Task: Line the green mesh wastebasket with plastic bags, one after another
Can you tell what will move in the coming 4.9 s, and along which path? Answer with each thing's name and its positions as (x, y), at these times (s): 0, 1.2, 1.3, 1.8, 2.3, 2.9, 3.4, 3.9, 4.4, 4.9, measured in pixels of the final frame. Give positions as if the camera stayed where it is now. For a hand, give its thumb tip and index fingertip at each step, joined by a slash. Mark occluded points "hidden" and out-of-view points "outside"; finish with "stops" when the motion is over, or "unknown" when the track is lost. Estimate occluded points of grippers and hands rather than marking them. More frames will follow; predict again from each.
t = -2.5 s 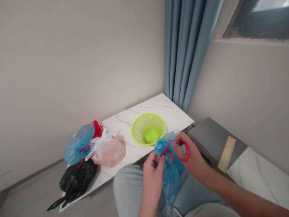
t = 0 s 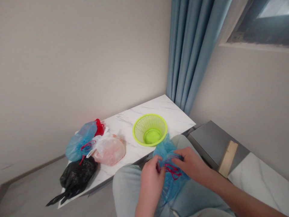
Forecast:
blue plastic bag with red drawstring: (170, 167) (167, 164) (166, 164) (167, 163) (156, 171) (156, 159) (151, 123) (133, 115) (149, 133) (148, 145)
left hand: (161, 168)/(164, 164) (137, 167)/(137, 161) (134, 165)/(134, 161) (129, 166)/(129, 170) (100, 177)/(108, 175) (109, 184)/(100, 173) (93, 157)/(89, 155) (108, 163)/(100, 150) (134, 150)/(135, 146) (134, 151)/(134, 148)
right hand: (174, 160)/(181, 167) (182, 142)/(184, 143) (184, 140)/(187, 144) (195, 123)/(195, 129) (197, 141)/(203, 145) (206, 125)/(199, 116) (166, 61)/(164, 37) (136, 60)/(138, 28) (163, 110)/(168, 105) (150, 135)/(149, 134)

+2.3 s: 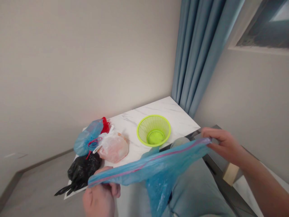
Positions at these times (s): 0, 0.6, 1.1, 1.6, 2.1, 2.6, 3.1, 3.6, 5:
blue plastic bag with red drawstring: (159, 170) (160, 159) (157, 124) (140, 115) (153, 133) (151, 145) (156, 137) (158, 135) (156, 132)
left hand: (106, 172)/(113, 171) (114, 178)/(106, 168) (102, 152)/(98, 150) (115, 159)/(107, 146) (138, 149)/(139, 145) (138, 150)/(137, 147) (138, 133)/(140, 135) (152, 134)/(155, 131) (137, 120)/(137, 123)
right hand: (201, 144)/(207, 149) (211, 128)/(204, 119) (174, 65)/(173, 44) (145, 64)/(149, 34) (167, 112)/(172, 107) (154, 136)/(152, 135) (164, 117)/(165, 120) (165, 117)/(167, 121) (159, 116)/(160, 119)

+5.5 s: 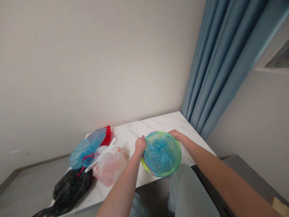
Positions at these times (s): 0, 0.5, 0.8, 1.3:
green mesh wastebasket: (161, 156) (161, 156) (161, 162) (161, 162)

